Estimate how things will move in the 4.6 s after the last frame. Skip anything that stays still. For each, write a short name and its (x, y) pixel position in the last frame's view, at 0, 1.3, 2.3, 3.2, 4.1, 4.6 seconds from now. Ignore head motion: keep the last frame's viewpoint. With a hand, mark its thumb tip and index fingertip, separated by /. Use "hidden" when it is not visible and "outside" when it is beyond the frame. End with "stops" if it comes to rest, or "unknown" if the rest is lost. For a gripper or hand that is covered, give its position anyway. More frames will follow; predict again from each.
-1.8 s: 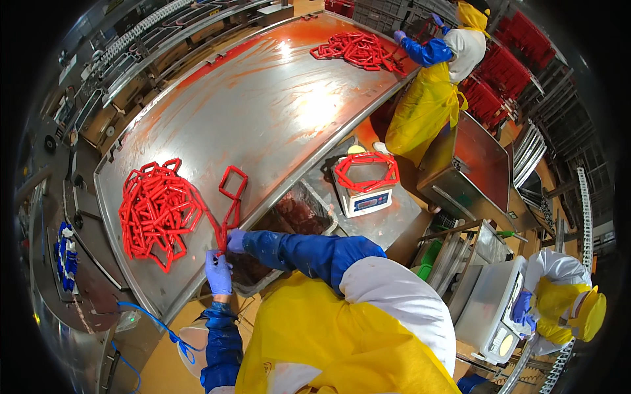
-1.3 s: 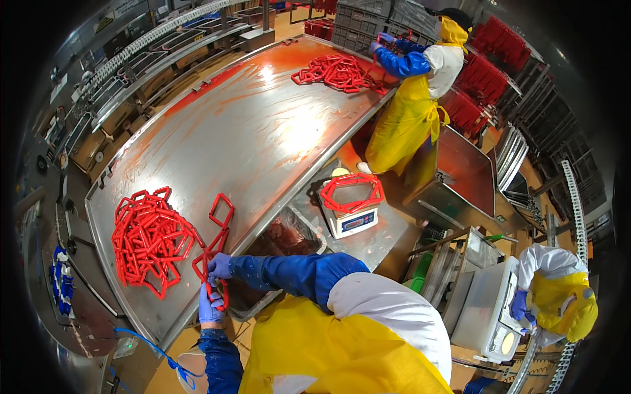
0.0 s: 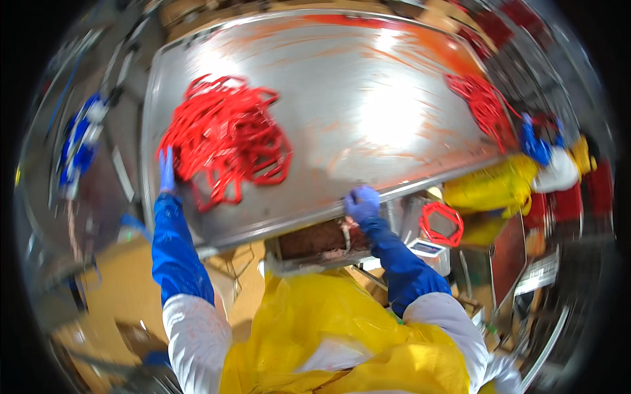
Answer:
chain of red sausage links: (225, 136) (453, 95) (453, 95) (453, 95) hidden hidden
left hand: (169, 149)/(163, 148) (134, 216)/(132, 217) (285, 358)/(292, 337) (228, 284)/(211, 280) stops
right hand: (346, 196)/(353, 198) (334, 240)/(340, 238) (269, 331)/(252, 320) (319, 207)/(327, 203) (319, 202)/(327, 199) (320, 201)/(328, 198)

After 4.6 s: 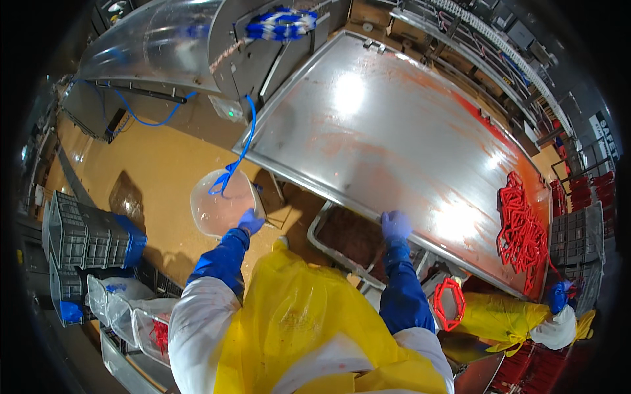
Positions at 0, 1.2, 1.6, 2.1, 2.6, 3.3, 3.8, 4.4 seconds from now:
chain of red sausage links: hidden (341, 105) (337, 108) (345, 116) (347, 121) (350, 120) (344, 125) (341, 119)
left hand: (263, 217)/(254, 209) (302, 224)/(303, 216) (349, 184)/(352, 171) (351, 174)/(349, 171) (346, 170)/(340, 165) (362, 200)/(358, 194) (377, 209)/(367, 218) (386, 199)/(388, 191)
right hand: (386, 215)/(392, 219) (352, 170)/(359, 175) (462, 207)/(456, 217) (505, 230)/(502, 235) (478, 228)/(473, 232) (447, 195)/(444, 201) (369, 211)/(364, 216) (380, 198)/(382, 186)

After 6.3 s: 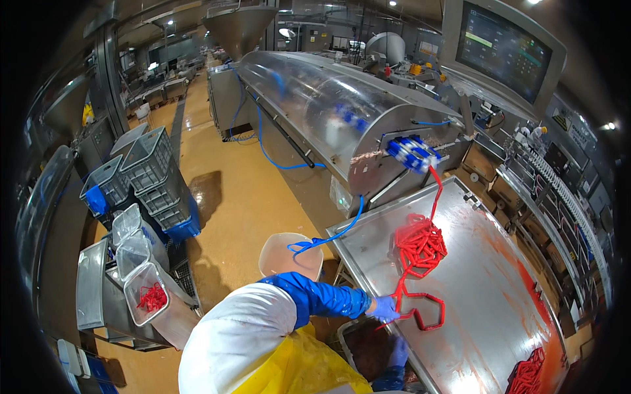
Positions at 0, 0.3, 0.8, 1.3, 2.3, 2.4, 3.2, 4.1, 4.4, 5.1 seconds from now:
chain of red sausage links: (420, 248) (428, 257) (426, 255) (426, 255) (434, 262) stops
left hand: (403, 317)/(393, 318) (415, 329)/(411, 326) (398, 327)/(399, 328) (404, 338)/(414, 329) (356, 212)/(353, 214) (356, 213)/(354, 215) (291, 334)/(315, 338) (311, 300)/(309, 288) (308, 301)/(306, 288) (316, 304)/(312, 292)
right hand: (399, 339)/(393, 336) (408, 327)/(410, 326) (403, 325)/(403, 329) (428, 334)/(419, 333) (351, 339)/(350, 340) (353, 342)/(352, 343) (327, 349)/(323, 329) (367, 375)/(367, 374) (372, 388)/(371, 391) (427, 350)/(430, 354)

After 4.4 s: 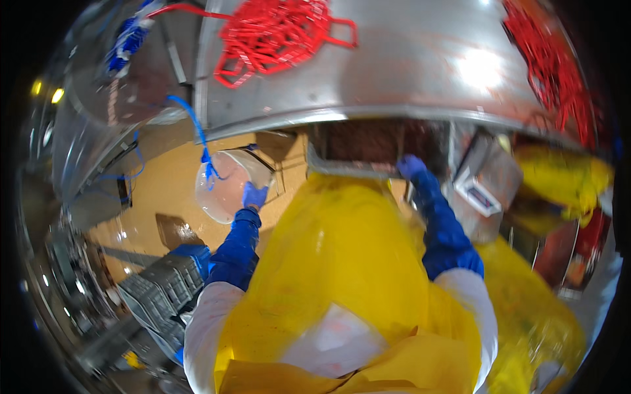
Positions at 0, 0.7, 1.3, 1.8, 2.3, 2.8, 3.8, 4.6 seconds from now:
right hand: (394, 161)/(399, 161) (380, 84)/(388, 83) stops

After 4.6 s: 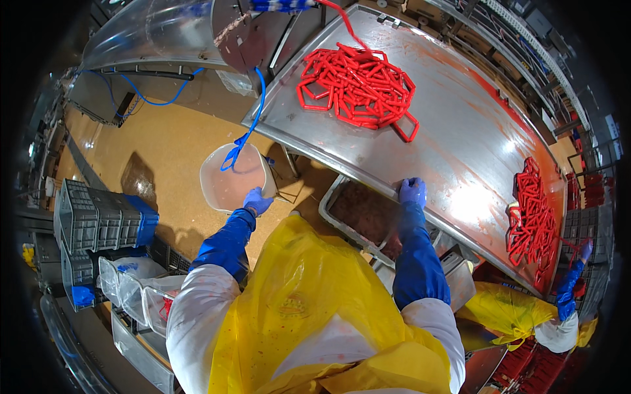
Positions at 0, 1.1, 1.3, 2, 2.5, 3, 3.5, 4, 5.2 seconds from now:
chain of red sausage links: (360, 88) (360, 88) (360, 88) (368, 88) (363, 85) (354, 96) (350, 105) (359, 95) (362, 93)
left hand: (269, 197)/(260, 189) (323, 29)/(307, 2) (326, 28)/(310, 2) (353, 63)/(350, 48) (387, 105)/(386, 113) (353, 169)/(353, 164) (372, 157)/(369, 152) (397, 192)/(392, 200) (393, 191)/(384, 196)
right hand: (405, 181)/(410, 184) (406, 181)/(411, 183) (405, 181)/(410, 183) (405, 182)/(409, 185) (397, 156)/(403, 150) (459, 208)/(457, 213) (500, 197)/(496, 192) (389, 198)/(389, 199) (382, 196)/(378, 197)

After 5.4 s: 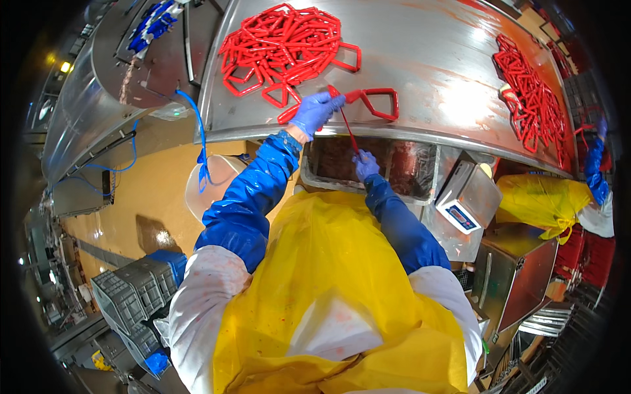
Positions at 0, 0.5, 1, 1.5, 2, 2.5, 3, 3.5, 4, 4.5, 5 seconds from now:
chain of red sausage links: (283, 49) (277, 53) (272, 60) (269, 61) (269, 56) (271, 57) (268, 60) (267, 59) (280, 40) (385, 24) (465, 17)
left hand: (343, 98)/(341, 108) (334, 108)/(335, 116) (319, 125)/(322, 124) (318, 114)/(327, 113) (317, 95)/(315, 88) (315, 97)/(314, 88) (319, 103)/(316, 83) (300, 91)/(296, 74) (244, 42)/(224, 46) (370, 3)/outside (183, 115)/(182, 117)
right hand: (356, 157)/(358, 155) (328, 123)/(330, 120) (327, 127)/(327, 123) (325, 114)/(327, 108) (332, 72)/(332, 76) (346, 77)/(338, 82) (330, 101)/(322, 85) (368, 40)/(368, 35) (395, 119)/(400, 120) (396, 122)/(401, 121) (394, 123)/(400, 126)

